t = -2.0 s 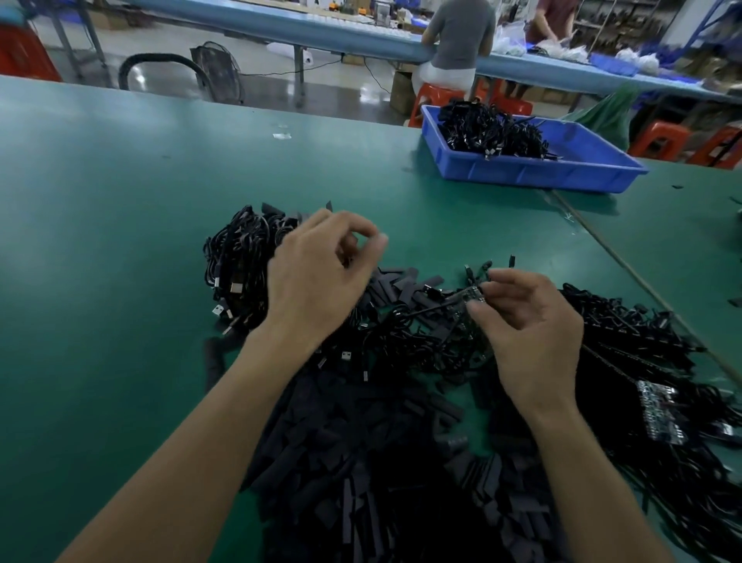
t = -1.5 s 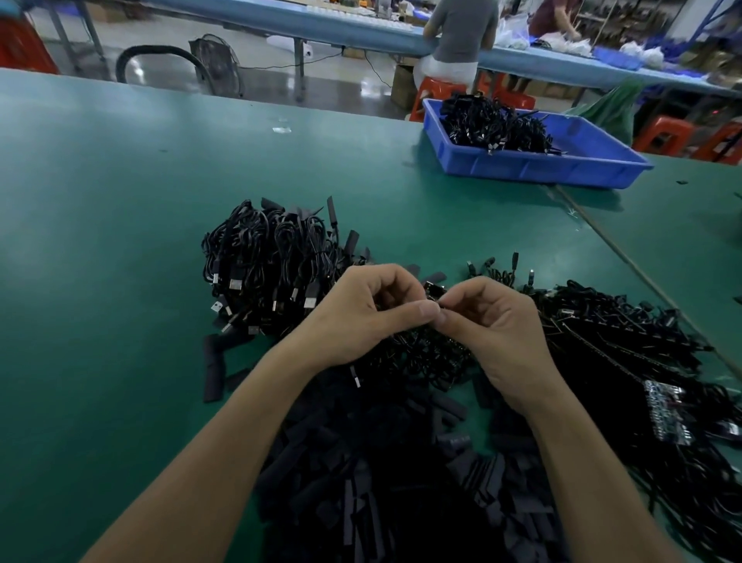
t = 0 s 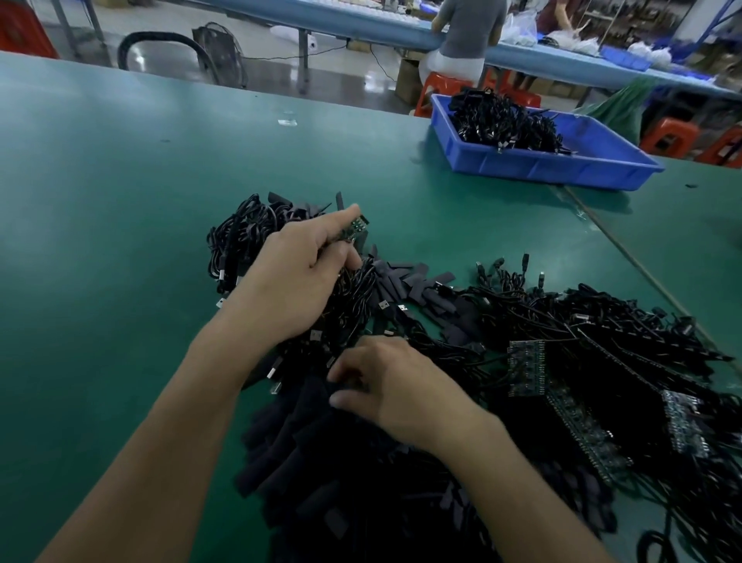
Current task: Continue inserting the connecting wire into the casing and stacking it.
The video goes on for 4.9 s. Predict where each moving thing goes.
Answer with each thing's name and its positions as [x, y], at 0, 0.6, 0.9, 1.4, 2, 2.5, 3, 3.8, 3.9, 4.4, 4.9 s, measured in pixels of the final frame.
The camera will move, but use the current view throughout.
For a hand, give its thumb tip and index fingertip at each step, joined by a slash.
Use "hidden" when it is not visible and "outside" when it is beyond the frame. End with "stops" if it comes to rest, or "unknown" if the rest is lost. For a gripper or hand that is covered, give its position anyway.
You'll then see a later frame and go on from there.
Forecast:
black USB cable with small circuit board: [354, 232] [380, 257] [390, 276] [394, 275] [401, 277] [394, 294] [402, 292] [406, 298] [404, 302] [406, 303] [415, 290]
flat black casing sleeve: hidden [370, 350] [420, 309] [441, 286] [436, 285] [425, 294] [429, 293] [431, 297] [426, 299] [426, 296] [437, 267]
left hand: [340, 243]/[358, 196] [374, 261]/[383, 255] [383, 265]/[398, 263] [373, 273]/[398, 262] [383, 276]/[401, 274] [381, 290]/[399, 289] [399, 287]/[383, 293] [399, 299]/[396, 315] [400, 301]/[397, 318] [398, 302]/[401, 321] [417, 292]/[422, 315]
right hand: [326, 393]/[327, 378] [363, 358]/[372, 354] [425, 312]/[413, 294] [438, 286]/[439, 270] [426, 285]/[432, 261] [416, 303]/[413, 277] [425, 295]/[418, 279] [430, 298]/[423, 285] [424, 304]/[419, 285] [416, 302]/[415, 276] [431, 272]/[456, 241]

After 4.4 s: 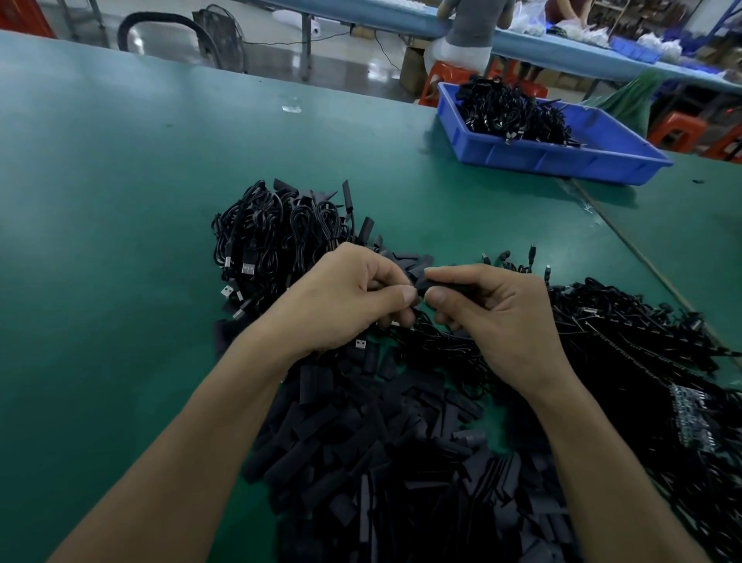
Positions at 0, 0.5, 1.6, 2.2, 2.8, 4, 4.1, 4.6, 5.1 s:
circuit board strip with attached black cables: [539, 361] [539, 361] [539, 361] [521, 320] [502, 275] [447, 307] [459, 295] [471, 307] [523, 405]
black USB cable with small circuit board: [416, 293] [426, 279] [427, 277] [317, 206] hidden hidden hidden hidden hidden
flat black casing sleeve: [438, 286] [449, 256] [451, 257] [317, 159] hidden hidden hidden hidden hidden
black USB cable with small circuit board: hidden hidden hidden hidden hidden hidden [427, 285] [381, 216] [368, 224]
left hand: [408, 292]/[411, 310] [428, 282]/[433, 305] [426, 282]/[430, 297] [318, 191]/[311, 184] [454, 265]/[448, 257] [441, 283]/[446, 296] [432, 267]/[441, 280] [371, 204]/[394, 214] [347, 227]/[361, 222]
right hand: [428, 291]/[427, 265] [443, 261]/[470, 229] [441, 265]/[466, 227] [516, 342]/[494, 317] [481, 284]/[517, 236] [456, 283]/[449, 263] [466, 264]/[464, 253] [458, 311]/[443, 296] [361, 387]/[371, 388]

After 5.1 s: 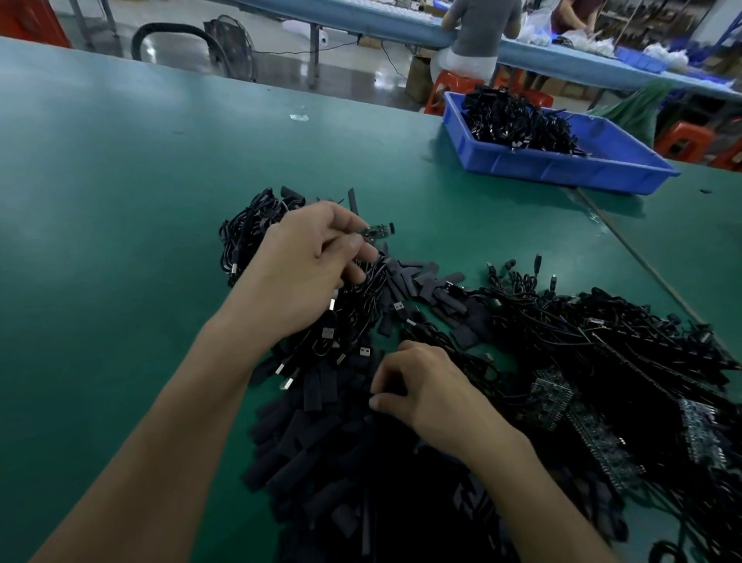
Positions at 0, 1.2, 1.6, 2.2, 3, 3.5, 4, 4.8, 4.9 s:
black USB cable with small circuit board: [373, 233] [409, 277] [414, 280] [410, 283] [416, 286] [415, 289] [420, 293] [412, 272] [410, 272]
flat black casing sleeve: hidden [456, 286] [454, 286] [448, 286] [445, 289] [446, 292] [443, 295] [443, 259] [439, 257]
left hand: [352, 237]/[366, 232] [393, 277]/[403, 273] [398, 281]/[409, 277] [393, 285]/[407, 280] [412, 282]/[399, 307] [407, 287]/[403, 307] [416, 293]/[410, 313] [417, 275]/[423, 293] [415, 271]/[423, 291]
right hand: [364, 395]/[375, 397] [445, 286]/[448, 269] [447, 284]/[448, 274] [438, 289]/[443, 265] [444, 290]/[438, 275] [439, 300]/[435, 278] [442, 297]/[436, 284] [430, 267]/[464, 230] [428, 264]/[462, 226]

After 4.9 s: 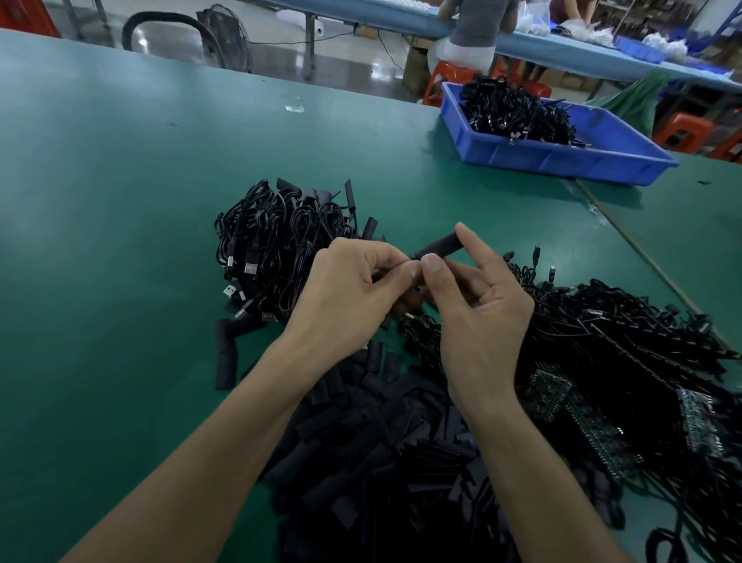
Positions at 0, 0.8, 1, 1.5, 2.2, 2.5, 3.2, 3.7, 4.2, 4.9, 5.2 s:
circuit board strip with attached black cables: [547, 394] [547, 394] [547, 394] [519, 346] [482, 284] [473, 294] [528, 275] [530, 294] [530, 294] hidden hidden
black USB cable with small circuit board: [408, 263] [426, 268] [388, 229] [315, 219] hidden hidden hidden hidden hidden hidden hidden
flat black casing sleeve: [438, 247] [473, 238] [422, 188] [310, 193] hidden hidden hidden hidden hidden hidden hidden
black USB cable with small circuit board: hidden hidden hidden hidden hidden hidden [375, 167] [359, 204] [370, 226] [401, 257] [407, 259]
left hand: [413, 263]/[422, 283] [429, 294]/[435, 285] [406, 258]/[397, 223] [329, 195]/[312, 169] [452, 287]/[440, 286] [446, 300]/[438, 304] [373, 165]/[383, 170] [345, 213]/[358, 184] [364, 232]/[364, 215] [393, 265]/[392, 249] [398, 263]/[395, 253]
right hand: [427, 255]/[461, 216] [471, 235]/[492, 219] [488, 253]/[498, 234] [526, 398]/[500, 361] [455, 295]/[468, 279] [450, 304]/[454, 290] [524, 290]/[513, 259] [351, 374]/[356, 353] [351, 369]/[351, 351] [442, 269]/[438, 249] [439, 271]/[443, 252]

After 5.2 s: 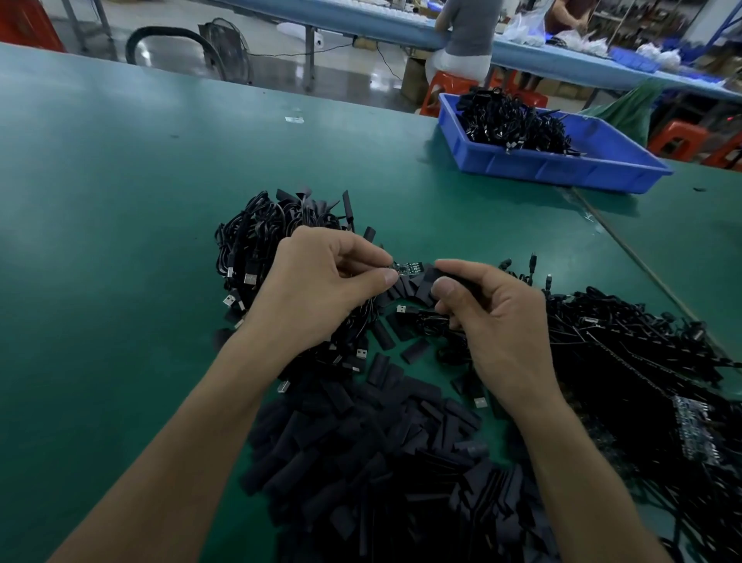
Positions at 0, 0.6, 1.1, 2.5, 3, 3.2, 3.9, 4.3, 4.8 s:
black USB cable with small circuit board: [403, 269] [408, 271] [407, 270] [407, 285] [408, 284] [408, 283] [413, 287] [417, 279] [416, 273]
flat black casing sleeve: [450, 280] [455, 281] [452, 278] [440, 286] [439, 287] [436, 285] [440, 277] [443, 263] [443, 252]
left hand: [394, 273]/[392, 264] [402, 273]/[396, 271] [399, 273]/[393, 271] [399, 282]/[394, 293] [398, 287]/[397, 295] [398, 284]/[396, 295] [405, 288]/[403, 301] [417, 285]/[419, 295] [419, 278]/[422, 289]
right hand: [434, 281]/[438, 262] [437, 274]/[438, 261] [437, 273]/[435, 260] [431, 287]/[423, 273] [430, 285]/[426, 273] [429, 286]/[425, 272] [424, 277]/[440, 242] [430, 270]/[464, 232] [433, 263]/[460, 220]

